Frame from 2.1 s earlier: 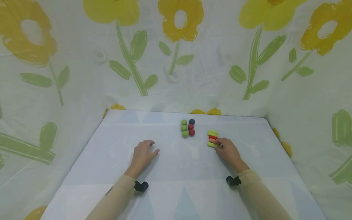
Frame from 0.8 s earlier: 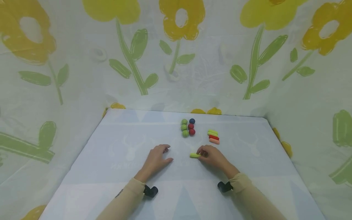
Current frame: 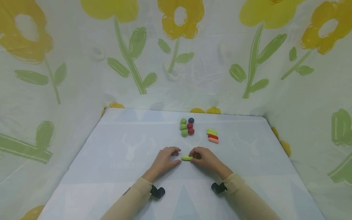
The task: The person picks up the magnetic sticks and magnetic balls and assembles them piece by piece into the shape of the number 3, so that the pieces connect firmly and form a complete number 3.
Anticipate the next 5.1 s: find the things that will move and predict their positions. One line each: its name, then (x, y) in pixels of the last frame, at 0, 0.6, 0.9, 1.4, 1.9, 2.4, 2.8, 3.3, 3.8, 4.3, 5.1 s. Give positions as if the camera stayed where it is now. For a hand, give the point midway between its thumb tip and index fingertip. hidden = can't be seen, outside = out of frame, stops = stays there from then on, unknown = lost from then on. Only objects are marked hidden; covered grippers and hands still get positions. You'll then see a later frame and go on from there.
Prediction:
red magnetic ball: (191, 131) (191, 131) (191, 131) (191, 131) (191, 131) (191, 131) (191, 133) (192, 140) (195, 151) (195, 156) (195, 157)
right hand: (189, 160) (188, 160) (188, 160) (189, 155) (193, 141) (191, 133) (190, 134) (191, 141) (194, 152) (195, 157) (195, 158)

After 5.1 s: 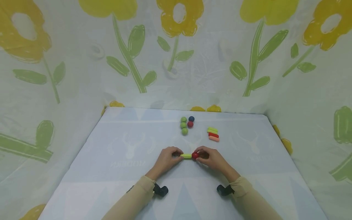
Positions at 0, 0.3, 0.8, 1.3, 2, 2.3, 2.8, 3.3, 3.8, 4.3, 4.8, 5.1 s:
green magnetic ball: (184, 131) (184, 131) (184, 131) (184, 131) (184, 131) (184, 131) (184, 131) (185, 130) (185, 132) (193, 148) stops
left hand: (182, 156) (182, 156) (182, 156) (178, 148) (177, 138) (177, 135) (181, 131) (184, 131) (184, 133) (182, 135) (192, 147) (193, 148)

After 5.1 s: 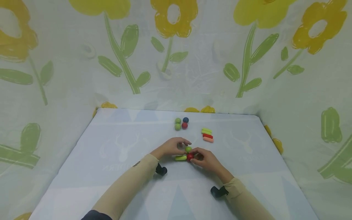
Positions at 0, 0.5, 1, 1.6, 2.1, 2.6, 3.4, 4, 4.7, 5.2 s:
green magnetic ball: (188, 149) (189, 149) (188, 148) (184, 149) (177, 149) (174, 152) (174, 154) (174, 153) hidden hidden
left hand: (188, 149) (188, 150) (188, 150) (183, 149) (177, 150) (173, 153) (173, 155) (174, 154) (185, 153) (191, 155)

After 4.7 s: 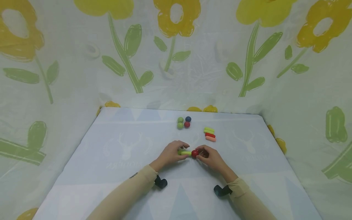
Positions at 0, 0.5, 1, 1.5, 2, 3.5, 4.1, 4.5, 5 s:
peach magnetic stick: (211, 139) (211, 139) (211, 139) (211, 139) (209, 139) (202, 144) (197, 144) (195, 145) (194, 145)
right hand: (196, 155) (196, 155) (196, 154) (205, 144) (208, 139) (200, 144) (196, 143) stops

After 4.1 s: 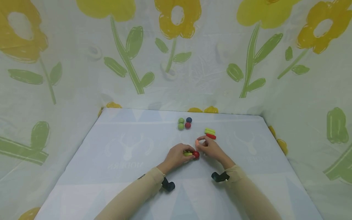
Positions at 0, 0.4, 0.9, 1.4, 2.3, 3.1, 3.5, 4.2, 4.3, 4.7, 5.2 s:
red magnetic ball: (188, 125) (188, 125) (188, 125) (188, 125) (188, 125) (188, 125) (188, 127) (194, 134) (194, 136) (195, 139) (195, 139)
right hand: (196, 144) (195, 145) (195, 145) (195, 145) (194, 136) (189, 125) (187, 127) (193, 135) (193, 136) stops

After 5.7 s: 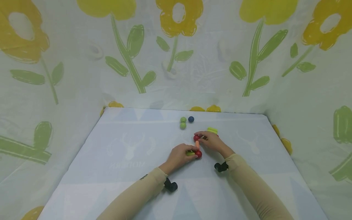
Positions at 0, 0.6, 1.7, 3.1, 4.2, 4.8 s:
red magnetic stick: hidden hidden hidden (211, 137) (202, 132) (198, 130)
right hand: (196, 138) (196, 138) (206, 135) (209, 139) (201, 132) (197, 129)

